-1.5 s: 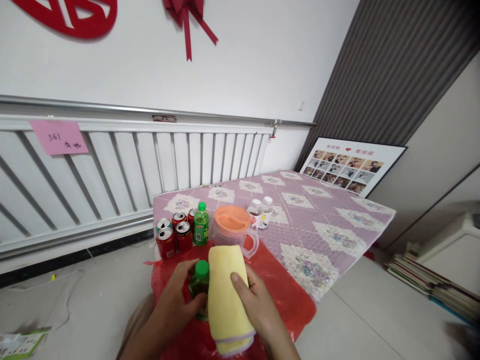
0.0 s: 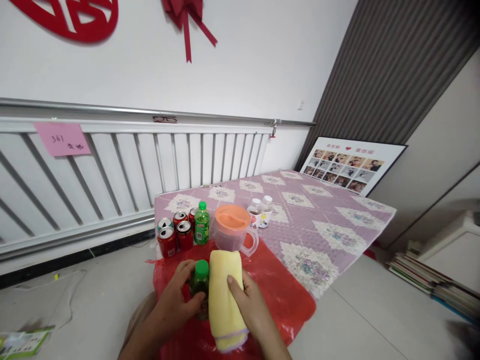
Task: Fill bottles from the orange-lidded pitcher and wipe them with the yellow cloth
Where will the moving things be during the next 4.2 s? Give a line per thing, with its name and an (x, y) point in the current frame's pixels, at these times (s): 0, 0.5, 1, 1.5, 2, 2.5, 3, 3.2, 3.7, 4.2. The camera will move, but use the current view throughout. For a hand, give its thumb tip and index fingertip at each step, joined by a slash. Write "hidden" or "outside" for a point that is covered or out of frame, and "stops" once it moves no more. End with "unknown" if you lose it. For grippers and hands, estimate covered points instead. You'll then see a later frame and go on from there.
folded yellow cloth: (227, 300) (229, 303) (227, 302) (228, 299) (218, 263) (221, 317) (224, 310) (221, 290) (226, 288) (221, 287)
right hand: (228, 274)/(224, 269) (229, 279)/(225, 275) (226, 278)/(221, 278) (230, 275)/(227, 268) (219, 245)/(216, 243) (222, 296)/(216, 289) (228, 283)/(227, 270) (222, 268)/(218, 263) (226, 266)/(221, 263) (222, 266)/(217, 268)

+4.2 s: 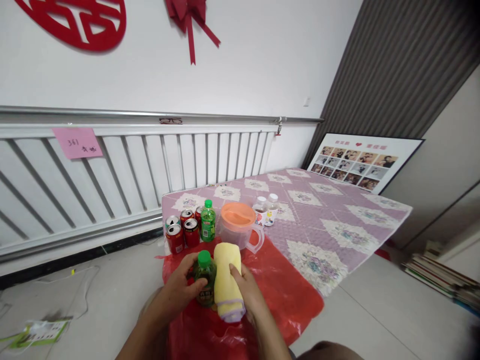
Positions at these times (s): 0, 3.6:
right hand: (229, 261)/(224, 264) (231, 285)/(226, 278)

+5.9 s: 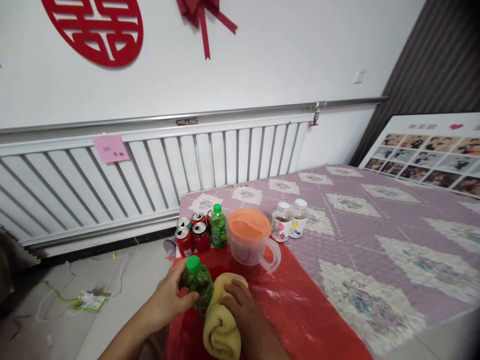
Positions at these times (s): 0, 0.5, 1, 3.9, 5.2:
folded yellow cloth: (223, 315) (221, 311) (229, 302) (229, 297) hidden
green plastic bottle with green cap: (199, 284) (199, 287) (203, 292) (202, 287) (209, 295)
left hand: (196, 293)/(198, 262) (201, 308)/(214, 266) (198, 311)/(213, 266) (205, 300)/(208, 265) (203, 306)/(211, 265)
right hand: (225, 311)/(217, 307) (227, 314)/(225, 300) (226, 306)/(230, 287) (231, 292)/(231, 276) unknown

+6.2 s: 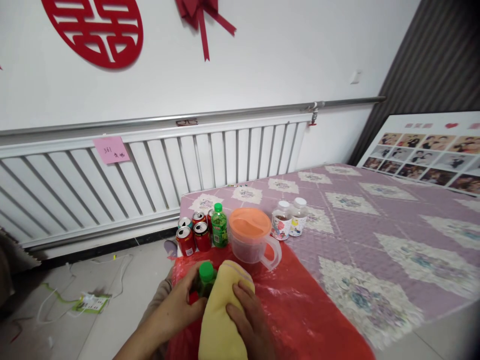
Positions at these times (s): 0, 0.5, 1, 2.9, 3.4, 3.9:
folded yellow cloth: (223, 314) (230, 315) hidden (224, 311) (219, 316) (233, 311)

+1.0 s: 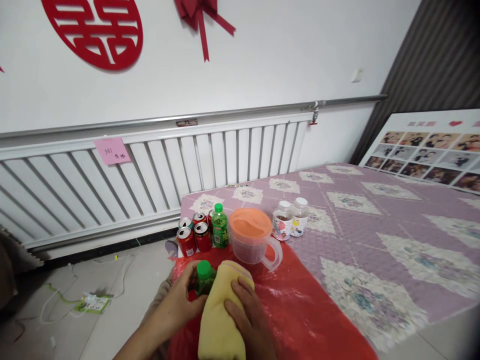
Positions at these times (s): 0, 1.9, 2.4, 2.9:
green plastic bottle with green cap: (204, 282) (204, 288) (205, 284) (209, 291)
left hand: (206, 297)/(209, 265) (210, 308)/(218, 267) (214, 305)/(218, 266) (212, 303)/(217, 267)

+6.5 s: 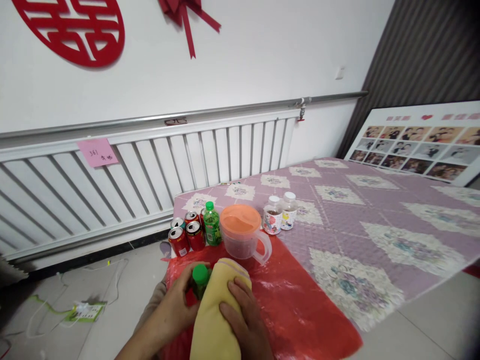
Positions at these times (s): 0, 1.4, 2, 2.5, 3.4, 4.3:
folded yellow cloth: (219, 312) (217, 320) (214, 318) (217, 282) (213, 325) hidden
green plastic bottle with green cap: (200, 284) (198, 282) (195, 280) (194, 286) (193, 282) (192, 294)
left hand: (210, 303)/(208, 265) (189, 295)/(201, 259) (188, 295)/(201, 261) (189, 297)/(202, 263) (192, 281)/(201, 261) (190, 296)/(198, 259)
right hand: (226, 320)/(221, 309) (214, 330)/(216, 307) (211, 321)/(215, 300) (212, 279)/(219, 260) (205, 329)/(216, 299) unknown

